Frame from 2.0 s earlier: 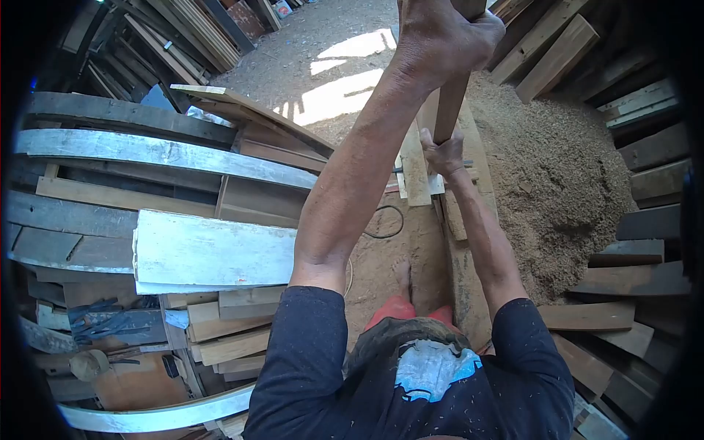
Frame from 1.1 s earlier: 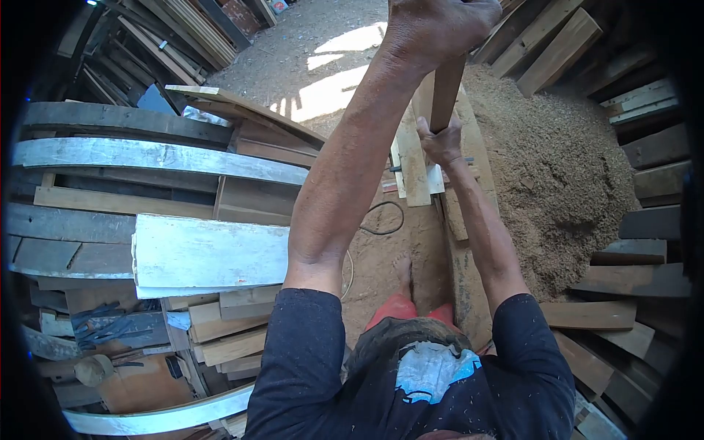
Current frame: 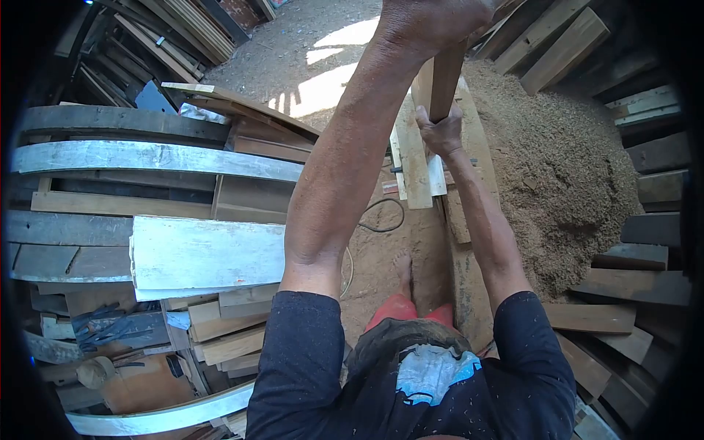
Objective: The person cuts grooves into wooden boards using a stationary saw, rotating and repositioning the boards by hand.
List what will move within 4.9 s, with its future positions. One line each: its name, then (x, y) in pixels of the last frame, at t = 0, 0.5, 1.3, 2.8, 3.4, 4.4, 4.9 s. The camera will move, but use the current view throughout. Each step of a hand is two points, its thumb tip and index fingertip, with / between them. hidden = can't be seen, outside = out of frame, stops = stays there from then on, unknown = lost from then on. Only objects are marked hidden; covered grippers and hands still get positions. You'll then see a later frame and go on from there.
wide brown wooden board: (445, 66) (446, 60) (441, 56) (432, 40) (428, 34) (423, 21) (408, 5)
right hand: (422, 109)/(426, 107) (422, 106)/(425, 105) (420, 101)/(423, 99) (415, 83)/(418, 80) (411, 75)/(415, 73) (407, 65)/(411, 59) (399, 45)/(403, 33)

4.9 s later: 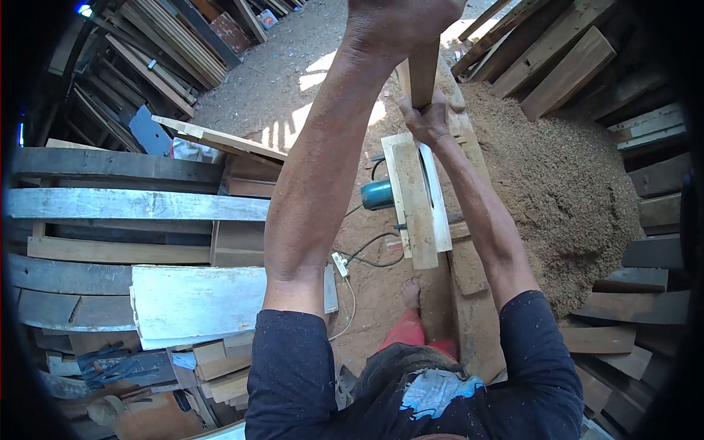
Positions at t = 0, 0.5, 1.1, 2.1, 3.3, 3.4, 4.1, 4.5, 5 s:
wide brown wooden board: (422, 60) (500, 79) (490, 348) (556, 282) (557, 218) (576, 218) (583, 188) (599, 218) (577, 199)
right hand: (405, 98)/(410, 82) (547, 151)/(547, 99) (594, 217)/(526, 168) (460, 336)/(528, 307) (451, 294)/(462, 261) (452, 295)/(462, 264) (443, 278)/(453, 253) (445, 285)/(457, 264) (447, 283)/(458, 254)

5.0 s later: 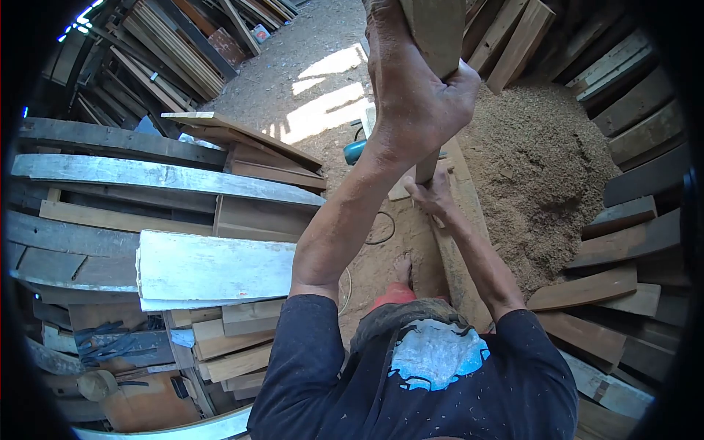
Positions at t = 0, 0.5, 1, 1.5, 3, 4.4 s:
wide brown wooden board: (442, 49) (439, 41) (432, 33) (429, 28) (409, 106) (398, 83)
left hand: (462, 69)/outside (443, 51)/outside (434, 42)/outside (426, 38)/outside (409, 18)/outside (394, 2)/outside
right hand: (409, 181)/(413, 155) (407, 170)/(408, 155) (404, 161)/(407, 151) (401, 151)/(404, 149) (395, 140)/(400, 137) (389, 123)/(393, 120)

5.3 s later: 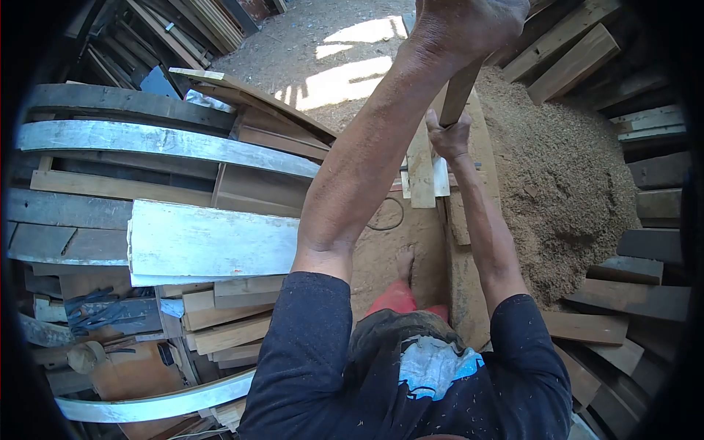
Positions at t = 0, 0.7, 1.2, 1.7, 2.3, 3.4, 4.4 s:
wide brown wooden board: (464, 79) (455, 72) (449, 64) (444, 47) (438, 29) (578, 288) (421, 307)
right hand: (431, 114)/(435, 115) (427, 100)/(434, 95) (426, 91)/(430, 91) unknown

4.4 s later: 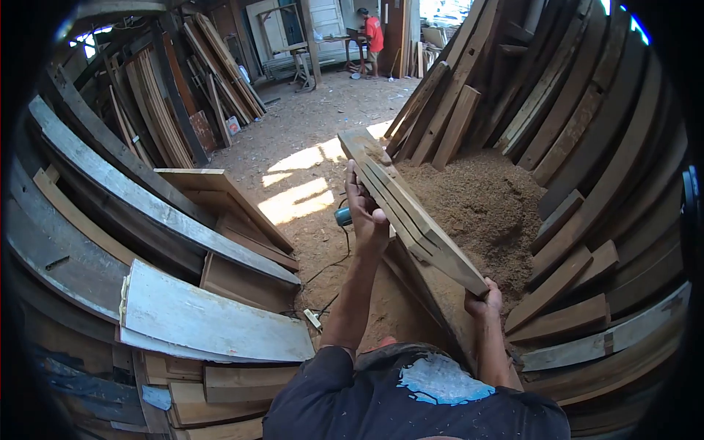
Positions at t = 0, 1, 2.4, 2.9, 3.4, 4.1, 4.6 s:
wide brown wooden board: (416, 220) (498, 192) (571, 217) (564, 207) (557, 209) (541, 220) (506, 199)
left hand: (379, 216)/(352, 164) (475, 131)/(463, 110) (549, 233)/(551, 207) (547, 230)/(546, 202) (546, 232)/(544, 205) (521, 209)/(518, 196) (485, 174)/(487, 172)
right hand: (487, 278)/(479, 271) (509, 247)/(530, 225) (587, 228)/(576, 214) (579, 211)/(567, 196) (575, 215)/(563, 200) (526, 279)/(525, 265) (508, 260)/(507, 250)

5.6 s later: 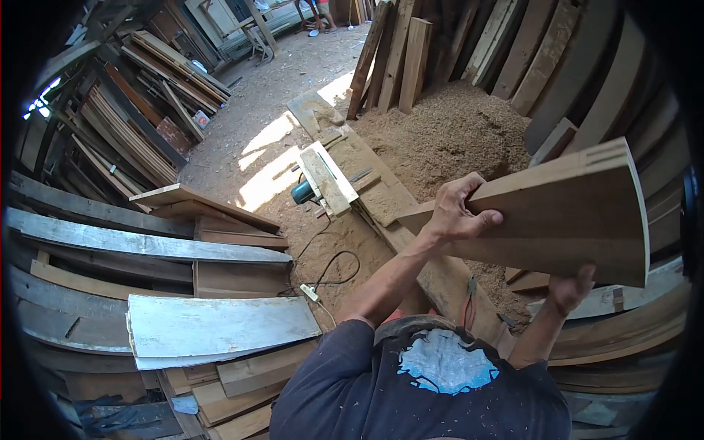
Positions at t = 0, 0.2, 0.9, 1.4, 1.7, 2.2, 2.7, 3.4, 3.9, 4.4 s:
wide brown wooden board: (533, 220) (548, 261) (529, 276) (520, 288) (473, 294) (419, 255) (393, 245) (380, 231) (375, 226) (372, 223)
left hand: (503, 220)/(485, 195) (527, 263)/(513, 225) (486, 283)/(484, 283) (454, 266)/(481, 262) (436, 259)/(464, 259) (385, 233)/(413, 231) (362, 227)/(390, 226) (379, 215)/(349, 202) (371, 205)/(342, 192) (368, 202)/(341, 188)
right hand: (590, 270)/(595, 239) (634, 315)/(636, 282) (618, 320)/(627, 308) (614, 353)/(612, 330) (563, 330)/(543, 331) (451, 288)/(437, 304) (422, 272)/(412, 292) (407, 260)/(395, 279) (401, 255)/(389, 270) (398, 252)/(386, 268)

